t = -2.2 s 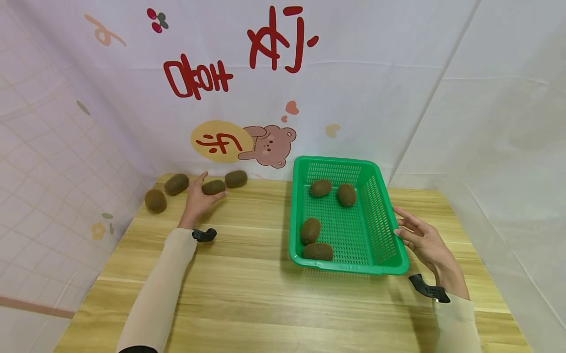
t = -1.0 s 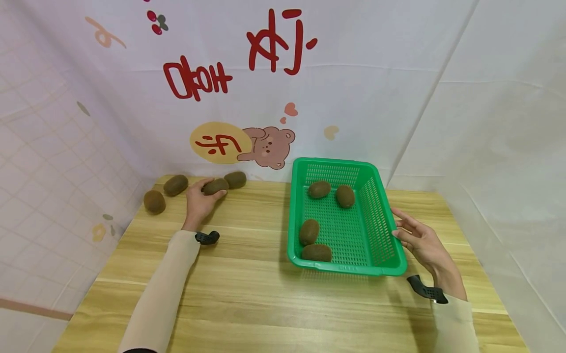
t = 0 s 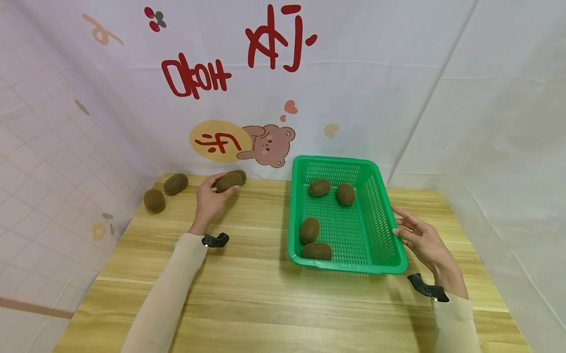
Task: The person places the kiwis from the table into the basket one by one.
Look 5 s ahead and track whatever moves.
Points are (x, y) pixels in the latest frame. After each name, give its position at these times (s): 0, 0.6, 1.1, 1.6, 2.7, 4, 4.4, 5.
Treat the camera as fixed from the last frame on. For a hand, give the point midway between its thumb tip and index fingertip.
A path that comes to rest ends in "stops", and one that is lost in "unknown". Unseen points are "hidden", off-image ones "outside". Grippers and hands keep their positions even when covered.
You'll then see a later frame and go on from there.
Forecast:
brown kiwi: (228, 181) (236, 180) (249, 178) (261, 177) (291, 177) (350, 190) stops
left hand: (233, 180) (241, 177) (253, 175) (265, 175) (298, 174) (304, 177) (291, 176) (261, 174)

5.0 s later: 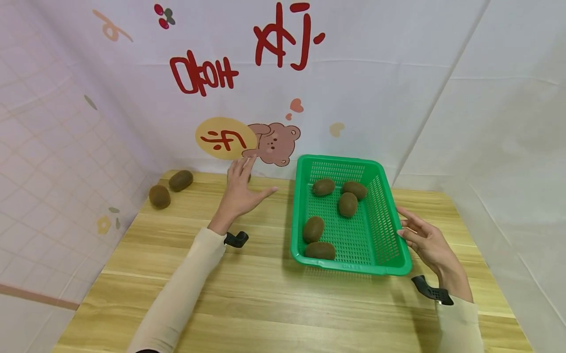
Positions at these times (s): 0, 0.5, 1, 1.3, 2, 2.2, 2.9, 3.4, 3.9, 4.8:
brown kiwi: (159, 197) (159, 197) (159, 197) (159, 197) (159, 197) (159, 197) (159, 196) (163, 195) (169, 195) (190, 192)
left hand: (266, 172) (238, 172) (209, 168) (193, 172) (168, 181) (164, 185) (158, 192) (161, 191) (168, 192) (190, 188)

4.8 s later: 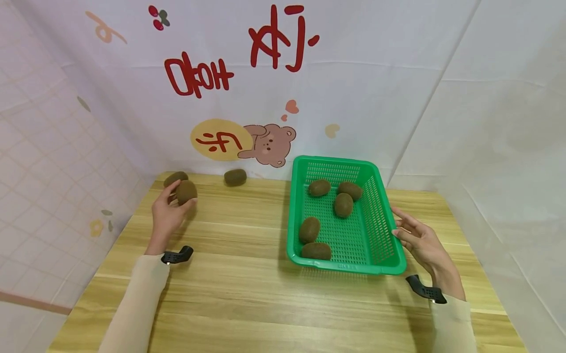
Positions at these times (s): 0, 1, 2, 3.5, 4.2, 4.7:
brown kiwi: (186, 193) (206, 186) (235, 181) (287, 179) (306, 182) (314, 209)
left hand: (185, 190) (205, 185) (237, 181) (292, 177) (312, 181) (309, 180)

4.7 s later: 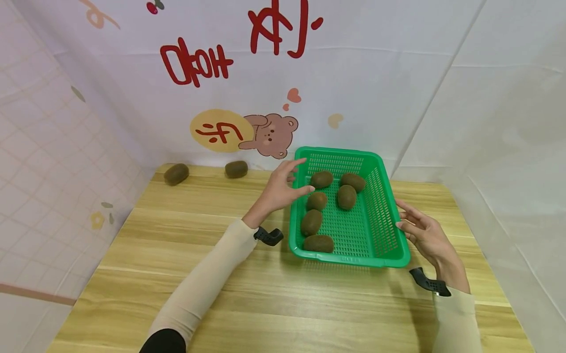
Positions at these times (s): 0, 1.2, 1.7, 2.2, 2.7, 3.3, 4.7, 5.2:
brown kiwi: (236, 170) (236, 170) (236, 170) (236, 170) (236, 169) (241, 170) (260, 175) (270, 174)
left hand: (311, 173) (267, 161) (247, 163) (237, 163) (236, 167) (239, 169) (258, 174) (268, 172)

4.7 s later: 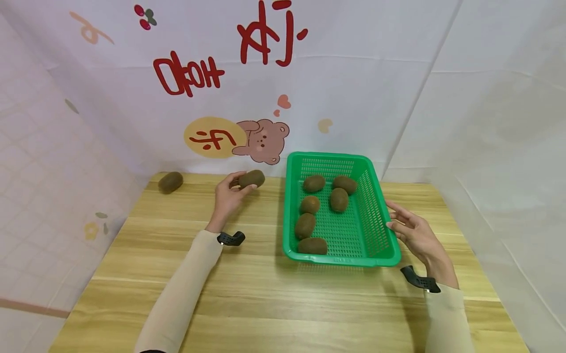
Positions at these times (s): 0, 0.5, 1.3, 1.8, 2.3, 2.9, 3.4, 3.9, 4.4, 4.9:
brown kiwi: (251, 179) (261, 178) (284, 178) (305, 184) (321, 193) (339, 235) stops
left hand: (251, 179) (261, 177) (286, 178) (307, 185) (324, 194) (324, 197) (308, 184) (285, 175) (260, 171) (237, 166)

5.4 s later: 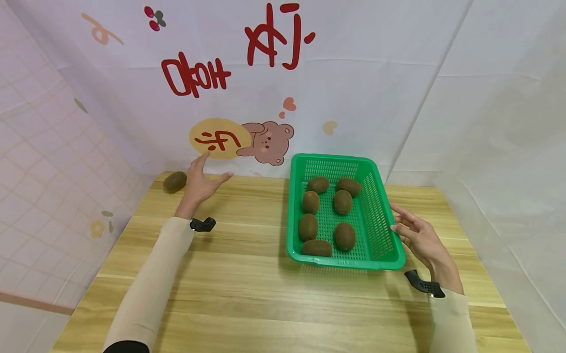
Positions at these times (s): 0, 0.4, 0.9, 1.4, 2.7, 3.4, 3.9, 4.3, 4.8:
brown kiwi: (175, 181) (175, 181) (175, 181) (174, 179) (184, 178) (203, 178) (217, 177) (230, 176) (252, 178)
left hand: (218, 162) (198, 161) (182, 167) (173, 173) (186, 175) (204, 175) (218, 175) (231, 175) (252, 177)

